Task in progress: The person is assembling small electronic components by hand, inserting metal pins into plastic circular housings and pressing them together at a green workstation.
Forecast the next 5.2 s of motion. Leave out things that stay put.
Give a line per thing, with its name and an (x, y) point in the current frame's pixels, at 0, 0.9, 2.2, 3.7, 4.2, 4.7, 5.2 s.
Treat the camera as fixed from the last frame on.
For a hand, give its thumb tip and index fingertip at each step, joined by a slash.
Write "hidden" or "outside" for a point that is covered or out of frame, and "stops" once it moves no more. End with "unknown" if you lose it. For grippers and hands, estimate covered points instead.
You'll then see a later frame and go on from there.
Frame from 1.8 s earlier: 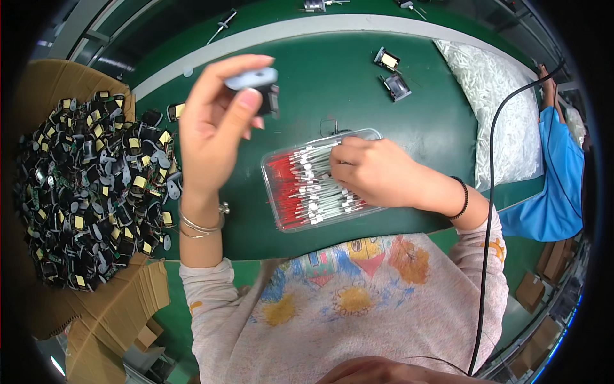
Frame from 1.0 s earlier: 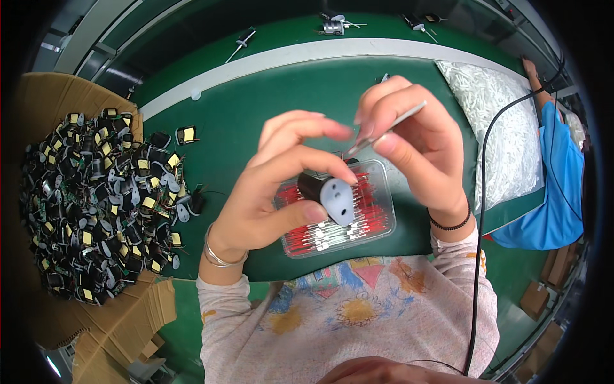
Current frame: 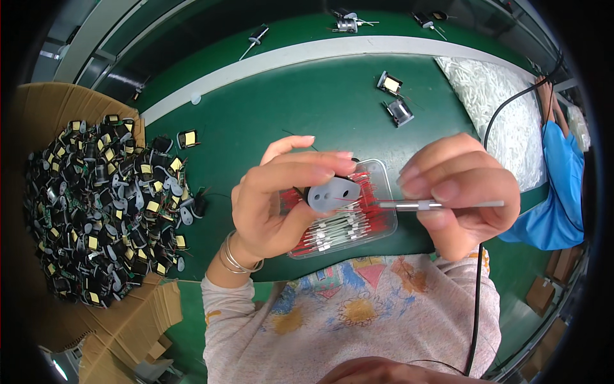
black housing with grey cap: (331, 194) (321, 186) (317, 186) (313, 185) (308, 189) (310, 192) (311, 201)
white pin with red wires: (427, 204) (370, 217) (358, 212) (356, 203) (347, 213) (339, 220) (344, 233)
left hand: (341, 212)/(315, 173) (319, 184)/(308, 167) (329, 192)/(300, 172) (319, 188)/(300, 168) (318, 194)/(290, 174) (318, 197)/(291, 177) (321, 205)/(293, 186)
right hand: (416, 211)/(442, 187) (398, 233)/(406, 225) (371, 251)/(386, 221) (380, 226)/(382, 222) (375, 239)/(376, 248) (371, 255)/(375, 263) (376, 260)/(382, 271)

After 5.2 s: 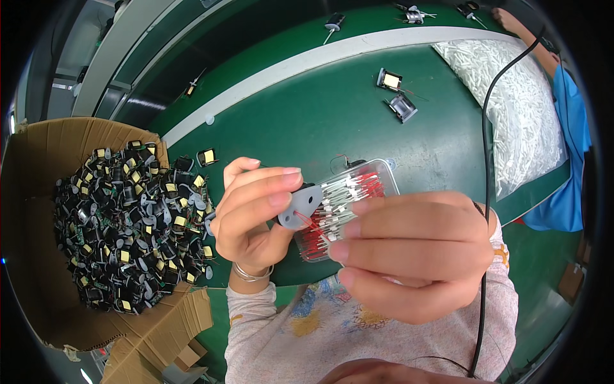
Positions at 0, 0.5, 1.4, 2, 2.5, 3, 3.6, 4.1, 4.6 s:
black housing with grey cap: (299, 206) (302, 209) (301, 206) (301, 205) (302, 207) (303, 208) (313, 210) (305, 201) (302, 185)
white pin with red wires: (323, 233) (326, 235) (327, 223) (328, 225) (328, 232) (329, 235) (324, 218) (325, 198) (327, 176)
left hand: (312, 209)/(278, 194) (317, 214)/(278, 203) (309, 207)/(278, 202) (303, 204)/(284, 202) (316, 211)/(281, 202) (320, 212)/(281, 202) (325, 214)/(297, 200) (316, 214)/(292, 202) (312, 200)/(291, 184)
right hand: (359, 258)/(360, 269) (351, 253)/(360, 259) (358, 247)/(360, 251) (361, 244)/(361, 251) (359, 253)/(362, 260) (351, 249)/(357, 254) (356, 219)/(350, 219) (365, 198)/(352, 192) (344, 174)/(335, 166)

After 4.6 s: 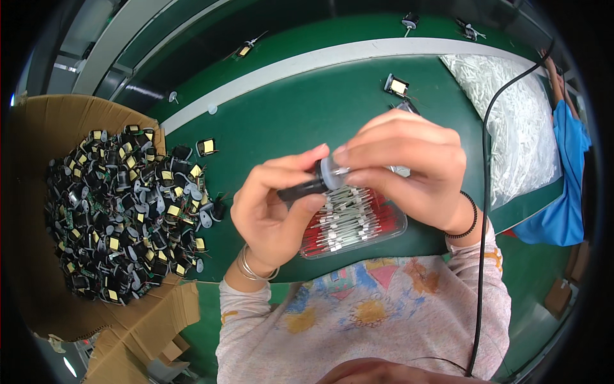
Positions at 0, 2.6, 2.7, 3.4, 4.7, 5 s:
black housing with grey cap: (317, 179) (422, 20) stops
white pin with red wires: (342, 171) (435, 32) stops
black housing with grey cap: hidden (340, 208) (340, 207) (337, 181) (312, 181) (312, 181)
white pin with red wires: hidden (366, 153) (366, 153) (421, 174) (345, 202) (343, 203)
left hand: (322, 195)/(303, 177) (341, 246)/(339, 200) (341, 245)/(339, 199) (339, 198)/(330, 160) (326, 179)/(300, 169) (324, 180)/(299, 171)
right hand: (357, 171)/(352, 162) (358, 166)/(349, 159) (358, 166)/(350, 159) (408, 176)/(433, 153) (373, 213)/(371, 204) (366, 240)/(366, 208)

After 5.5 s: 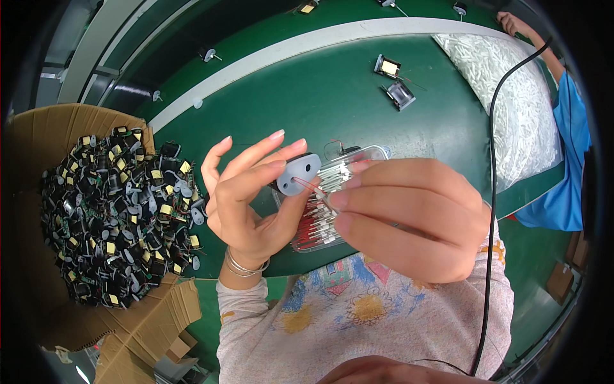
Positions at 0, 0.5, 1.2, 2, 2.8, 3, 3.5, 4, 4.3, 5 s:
black housing with grey cap: (297, 174) (308, 182) (301, 198) (301, 192) (310, 11) stops
white pin with red wires: (324, 199) (316, 192) (324, 191) (322, 183) (325, 19) stops
black housing with grey cap: hidden hidden hidden hidden hidden hidden (178, 155) (235, 146) (255, 125) (270, 164)
white pin with red wires: hidden hidden hidden hidden hidden hidden hidden hidden (352, 164) (339, 115)
left hand: (309, 173)/(277, 166) (309, 179)/(293, 168) (325, 206)/(289, 203) (319, 200)/(295, 179) (187, 175)/(178, 173) (198, 184)/(185, 184) (188, 152)/(180, 144) (261, 164)/(223, 121) (256, 150)/(235, 106) (287, 196)/(274, 149)
right hand: (350, 247)/(348, 210) (351, 209)/(346, 198) (363, 192)/(340, 192) (354, 184)/(333, 178) (328, 8)/(327, 7) (340, 7)/outside (359, 193)/(353, 187) (352, 199)/(350, 190) (348, 177)/(349, 159) (350, 110)/(336, 71)

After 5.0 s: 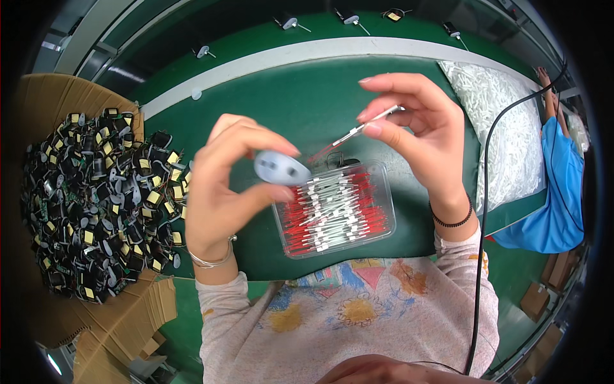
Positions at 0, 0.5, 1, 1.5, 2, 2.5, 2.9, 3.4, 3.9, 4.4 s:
black housing with grey cap: (281, 169) (320, 194) (321, 200) (323, 176) (307, 179) (305, 178) (302, 180) (301, 179) (297, 178) (290, 178)
white pin with red wires: (357, 130) (350, 164) (391, 155) (412, 193) (397, 190) (373, 211) (369, 219) (376, 200) (373, 203) (365, 198)
left hand: (295, 203)/(287, 154) (331, 231)/(333, 185) (332, 237)/(330, 186) (335, 182)/(317, 157) (331, 180)/(307, 163) (326, 176)/(308, 166) (324, 179)/(303, 169) (323, 178)/(308, 170) (322, 174)/(307, 167) (308, 175)/(298, 169)
right hand: (368, 126)/(361, 87) (361, 164)/(357, 149) (386, 162)/(395, 139) (391, 197)/(417, 177) (385, 192)/(408, 172) (365, 209)/(383, 196) (362, 218)/(382, 210) (366, 203)/(384, 189) (368, 200)/(384, 184) (382, 260)/(375, 203)

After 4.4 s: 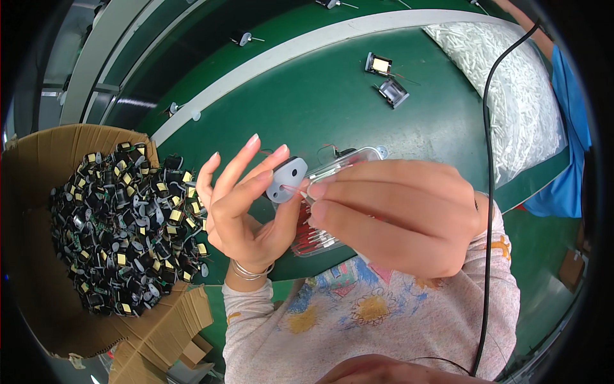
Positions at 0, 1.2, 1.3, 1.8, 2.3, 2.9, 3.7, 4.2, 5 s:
black housing with grey cap: (286, 180) (308, 193) (309, 192) (304, 8) stops
white pin with red wires: (308, 197) (320, 190) (318, 188) hidden hidden hidden (320, 25) stops
black housing with grey cap: hidden hidden hidden hidden (198, 179) (244, 148) (291, 199) (313, 207) (310, 188)
white pin with red wires: hidden hidden hidden hidden hidden hidden (357, 171) (355, 162) (390, 209)
left hand: (291, 176)/(266, 175) (314, 208)/(285, 196) (312, 206)/(282, 194) (201, 182)/(190, 172) (206, 177)/(196, 170) (263, 161)/(242, 128) (307, 227)/(306, 187) (324, 243)/(330, 196) (337, 194)/(287, 166)
right hand: (351, 257)/(331, 199) (350, 187)/(329, 183) (343, 184)/(326, 181) (324, 5)/(320, 4) (333, 72)/(338, 92) (348, 211)/(339, 201) (356, 188)/(355, 171) (347, 179)/(341, 169) (370, 218)/(389, 190)

